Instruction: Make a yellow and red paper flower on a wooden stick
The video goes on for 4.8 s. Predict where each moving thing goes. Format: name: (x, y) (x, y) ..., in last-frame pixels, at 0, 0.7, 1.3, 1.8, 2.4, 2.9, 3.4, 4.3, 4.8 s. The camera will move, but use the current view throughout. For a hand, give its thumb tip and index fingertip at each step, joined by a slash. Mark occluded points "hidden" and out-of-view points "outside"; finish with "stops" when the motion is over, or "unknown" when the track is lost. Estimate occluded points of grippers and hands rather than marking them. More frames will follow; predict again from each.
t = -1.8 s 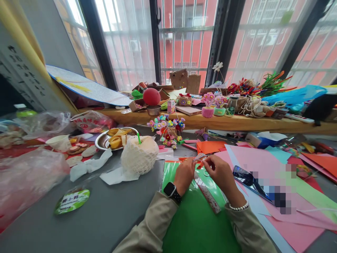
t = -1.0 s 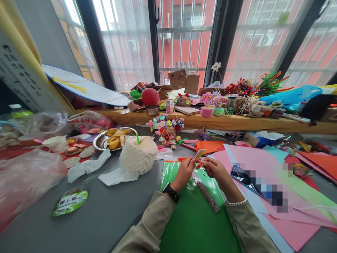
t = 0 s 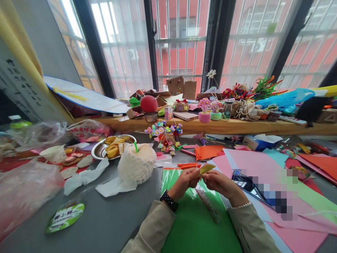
folded yellow and red paper bundle: (203, 171) (213, 186) (202, 173) (200, 169) (198, 169) (200, 170) (201, 170) (195, 168) (196, 169)
left hand: (199, 169)/(198, 178) (209, 186)/(208, 194) (203, 178)/(205, 178) (200, 174)/(201, 170) (200, 173)/(200, 170) (201, 175)/(199, 173) (198, 175)/(198, 174) (195, 173)/(195, 174) (198, 174)/(199, 173)
right hand: (204, 175)/(205, 178) (209, 182)/(210, 185) (202, 171)/(202, 174) (204, 167)/(200, 168) (201, 170)/(199, 168) (201, 172)/(202, 171) (202, 174)/(202, 174) (200, 171)/(198, 172) (201, 171)/(201, 172)

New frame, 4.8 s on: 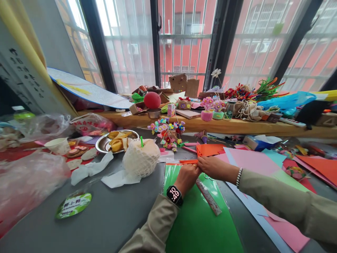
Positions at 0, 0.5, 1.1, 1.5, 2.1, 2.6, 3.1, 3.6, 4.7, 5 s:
folded yellow and red paper bundle: (197, 165) (198, 164) (196, 165) (197, 164) (197, 163) (199, 164) (200, 159) (194, 157) (196, 160) (196, 160)
left hand: (199, 170)/(200, 170) (200, 169)/(198, 170) (196, 170)/(195, 172) (196, 168)/(194, 169) (195, 160)/(199, 166) (198, 166)/(200, 165) (200, 164)/(199, 162) (195, 161)/(192, 159) (198, 164)/(196, 163) (199, 165)/(197, 164)

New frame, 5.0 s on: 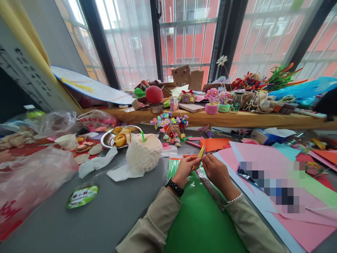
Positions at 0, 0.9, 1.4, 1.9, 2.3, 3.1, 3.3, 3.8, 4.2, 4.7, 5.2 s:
folded yellow and red paper bundle: (200, 155) (201, 154) (205, 156) (205, 166) (201, 161) (201, 160) (201, 159) (203, 160) (203, 159) (201, 159) (199, 157)
left hand: (202, 160)/(200, 158) (202, 160)/(200, 158) (204, 163)/(203, 159) (203, 167)/(204, 164) (200, 158)/(203, 154) (203, 161)/(203, 157) (203, 161)/(204, 159) (204, 161)/(205, 159) (198, 153)/(202, 157) (200, 159)/(201, 156) (202, 158)/(201, 158)
right hand: (203, 161)/(203, 163) (204, 158)/(202, 162) (204, 160)/(206, 165) (203, 166)/(205, 169) (205, 159)/(202, 160) (205, 160)/(202, 162) (206, 160)/(202, 162) (206, 158)/(201, 160) (209, 159)/(206, 158) (207, 160)/(204, 155) (204, 161)/(203, 160)

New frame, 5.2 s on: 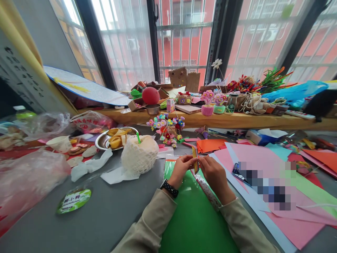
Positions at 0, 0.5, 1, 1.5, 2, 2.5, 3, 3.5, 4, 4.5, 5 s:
folded yellow and red paper bundle: (195, 159) (195, 162) (197, 163) (196, 163) (197, 163) (197, 163) (200, 165) (201, 166) (201, 165) (202, 165) (202, 161)
left hand: (198, 159)/(197, 159) (197, 162)/(197, 162) (198, 161)/(198, 162) (197, 160)/(200, 161) (198, 161)/(200, 162) (199, 162)/(199, 164) (200, 162)/(205, 165) (201, 166)/(204, 166) (200, 166)/(201, 167) (201, 164)/(201, 168) (199, 162)/(200, 162)
right hand: (200, 162)/(199, 162) (199, 164)/(199, 166) (200, 163)/(199, 166) (201, 159)/(199, 168) (200, 160)/(198, 168) (199, 162)/(199, 169) (204, 158)/(204, 163) stops

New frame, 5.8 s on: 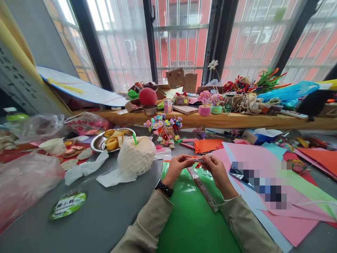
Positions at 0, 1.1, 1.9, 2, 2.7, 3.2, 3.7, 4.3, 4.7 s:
folded yellow and red paper bundle: (197, 159) (190, 156) (191, 157) (191, 158) (191, 157) (191, 159) stops
right hand: (203, 157)/(202, 159) (199, 159)/(196, 158) (198, 160)/(197, 160) (198, 160)/(196, 160) (197, 161)/(195, 166) (197, 163)/(193, 165) (198, 161)/(196, 159) (195, 164)/(195, 160) (195, 165)/(195, 162)

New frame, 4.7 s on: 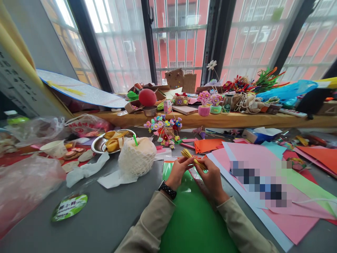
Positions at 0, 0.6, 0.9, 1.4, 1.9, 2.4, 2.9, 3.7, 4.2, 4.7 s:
folded yellow and red paper bundle: (194, 160) (193, 160) (192, 159) (186, 156) (187, 156) (197, 166) (197, 159) stops
left hand: (193, 158)/(195, 158) (195, 160)/(196, 160) (195, 159)/(196, 160) (186, 153)/(188, 152) (192, 157)/(189, 154) (201, 167)/(201, 162) (192, 158)/(192, 156) (195, 159)/(194, 158) (195, 159)/(193, 158) (187, 153)/(188, 159)
right hand: (196, 165)/(195, 162) (196, 166)/(196, 165) (196, 165)/(195, 164) (198, 162)/(196, 160) (196, 163)/(194, 162) (200, 159)/(198, 157) (201, 161)/(201, 154) (198, 163)/(197, 160) (197, 163)/(197, 160) (197, 164)/(198, 157)

